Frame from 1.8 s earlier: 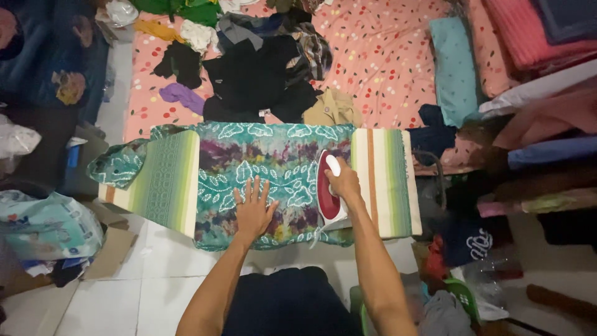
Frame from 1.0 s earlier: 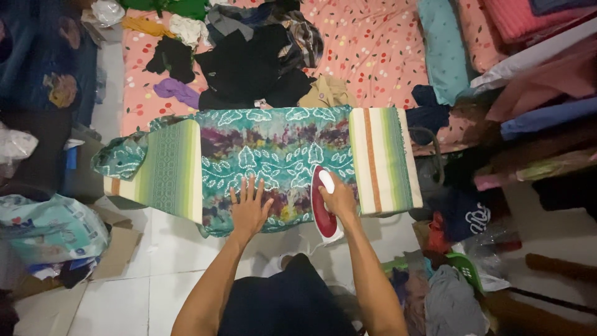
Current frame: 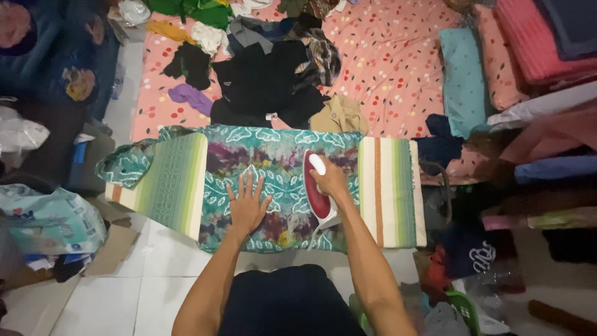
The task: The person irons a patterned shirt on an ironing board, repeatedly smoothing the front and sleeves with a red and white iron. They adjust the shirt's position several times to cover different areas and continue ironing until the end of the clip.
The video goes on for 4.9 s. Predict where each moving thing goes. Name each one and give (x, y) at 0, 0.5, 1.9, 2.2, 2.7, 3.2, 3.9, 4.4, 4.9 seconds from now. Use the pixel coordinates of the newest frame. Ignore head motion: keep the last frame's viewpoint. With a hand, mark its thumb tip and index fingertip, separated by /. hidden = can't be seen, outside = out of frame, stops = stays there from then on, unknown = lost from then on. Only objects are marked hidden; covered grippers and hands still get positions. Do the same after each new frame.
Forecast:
red and white iron: (319, 187) (313, 222) (310, 179) (305, 167) (282, 181) (274, 156) (261, 172) (257, 155) (248, 152)
left hand: (271, 196)/(263, 176) (268, 218)/(258, 195) (258, 194)/(248, 173) (258, 193)/(249, 171) (245, 187)/(237, 164) (233, 182)/(225, 159) (225, 173)/(220, 152) (225, 175)/(217, 153) (220, 175)/(215, 153)
right hand: (311, 173)/(318, 159) (303, 210)/(312, 191) (306, 162)/(315, 152) (299, 151)/(306, 138) (269, 168)/(277, 152) (267, 138)/(279, 127) (252, 155)/(264, 142) (245, 141)/(257, 126) (237, 135)/(249, 122)

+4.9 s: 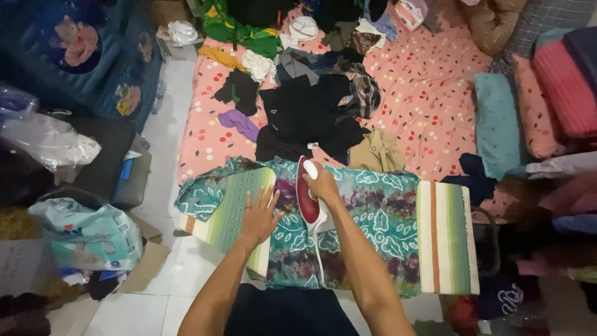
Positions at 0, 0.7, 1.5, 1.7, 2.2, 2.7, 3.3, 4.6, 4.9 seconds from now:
red and white iron: (311, 191) (302, 192) (300, 200) (300, 210) (300, 222) (313, 254) (325, 237) (346, 226) (341, 243)
left hand: (284, 213)/(279, 191) (282, 213)/(272, 192) (280, 217)/(270, 194) (280, 219)/(268, 195) (281, 233)/(264, 206) (279, 253)/(263, 229) (277, 244)/(262, 223) (298, 227)/(293, 207) (303, 249)/(299, 227)
right hand: (303, 176)/(312, 162) (291, 179)/(298, 164) (290, 190)/(294, 173) (292, 204)/(288, 186) (288, 218)/(286, 197) (300, 248)/(297, 224) (322, 220)/(332, 209) (343, 207)/(356, 199) (338, 228)/(351, 214)

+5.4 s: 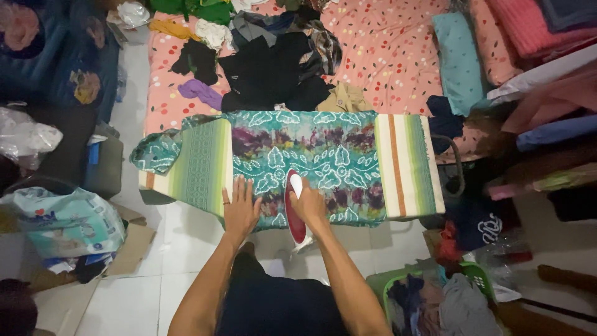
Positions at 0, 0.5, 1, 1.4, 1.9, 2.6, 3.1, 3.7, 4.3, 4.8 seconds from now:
red and white iron: (297, 208) (288, 190) (303, 164) (291, 173) (283, 195) (297, 185) (314, 192) (304, 178) (286, 192) (287, 166)
left hand: (262, 198)/(250, 179) (262, 196)/(250, 176) (259, 192)/(248, 172) (258, 192)/(246, 173) (257, 192)/(244, 174) (257, 194)/(245, 175) (257, 194)/(244, 176) (257, 194)/(245, 175) (253, 193)/(240, 173) (251, 192)/(242, 172)
right hand: (291, 194)/(302, 182) (283, 175)/(295, 166) (300, 146)/(313, 142) (286, 155)/(297, 150) (278, 179)/(291, 171) (292, 168)/(303, 160) (311, 177)/(322, 168) (297, 162)/(307, 150) (274, 180)/(283, 165) (278, 148)/(288, 138)

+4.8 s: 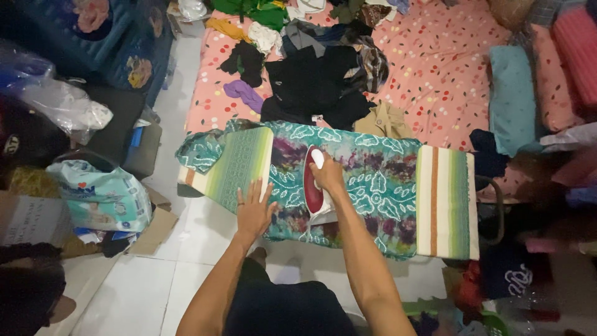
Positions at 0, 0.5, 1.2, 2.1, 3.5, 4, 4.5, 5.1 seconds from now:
red and white iron: (316, 183) (293, 204) (290, 176) (288, 228) (296, 242) (320, 241) (352, 242) (361, 224)
left hand: (276, 203)/(271, 182) (273, 199)/(262, 178) (273, 203)/(264, 179) (272, 234)/(252, 203) (263, 240)/(259, 237) (262, 241)/(259, 239) (256, 236)/(255, 235) (309, 228)/(305, 210)
right hand: (310, 163)/(322, 154) (281, 190)/(291, 176) (277, 162)/(283, 149) (273, 220)/(275, 199) (284, 232)/(297, 227) (317, 227)/(332, 216) (355, 227)/(367, 221) (359, 208)/(371, 199)

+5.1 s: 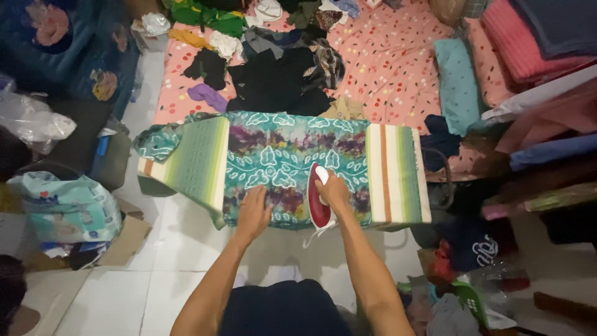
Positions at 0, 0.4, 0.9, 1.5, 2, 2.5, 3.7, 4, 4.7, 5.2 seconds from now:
red and white iron: (320, 197) (320, 187) (317, 168) (317, 145) (323, 167) (334, 191) (357, 198) (387, 178) (414, 147) (410, 162)
left hand: (270, 203)/(265, 187) (290, 203)/(288, 185) (294, 183)/(293, 164) (294, 165)/(291, 148) (295, 177)/(291, 157) (300, 187)/(293, 167) (310, 205)/(313, 189) (322, 204)/(325, 183) (339, 197)/(335, 176) (338, 197)/(333, 176)
right hand: (316, 181)/(328, 173) (314, 174)/(322, 165) (311, 158)/(321, 149) (310, 136)/(320, 130) (315, 158)/(325, 149) (324, 182)/(332, 171) (353, 185)/(367, 194) (385, 175)/(396, 184) (404, 156)/(415, 157) (397, 172)/(409, 173)

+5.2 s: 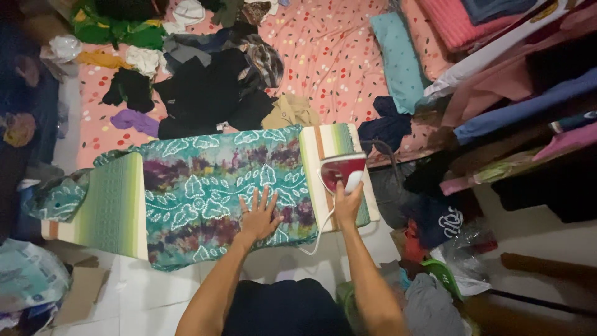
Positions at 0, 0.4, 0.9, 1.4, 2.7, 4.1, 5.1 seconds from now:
left hand: (282, 217)/(275, 194) (274, 224)/(272, 200) (231, 221)/(223, 200) (193, 211)/(179, 193) (149, 153)/(152, 160) (159, 202)/(152, 214) (224, 237)/(208, 212)
right hand: (336, 183)/(349, 180) (329, 197)/(341, 191) (298, 207)/(304, 200) (284, 197)/(291, 184) (307, 137)/(308, 144) (305, 189)/(314, 183) (247, 225)/(262, 203)

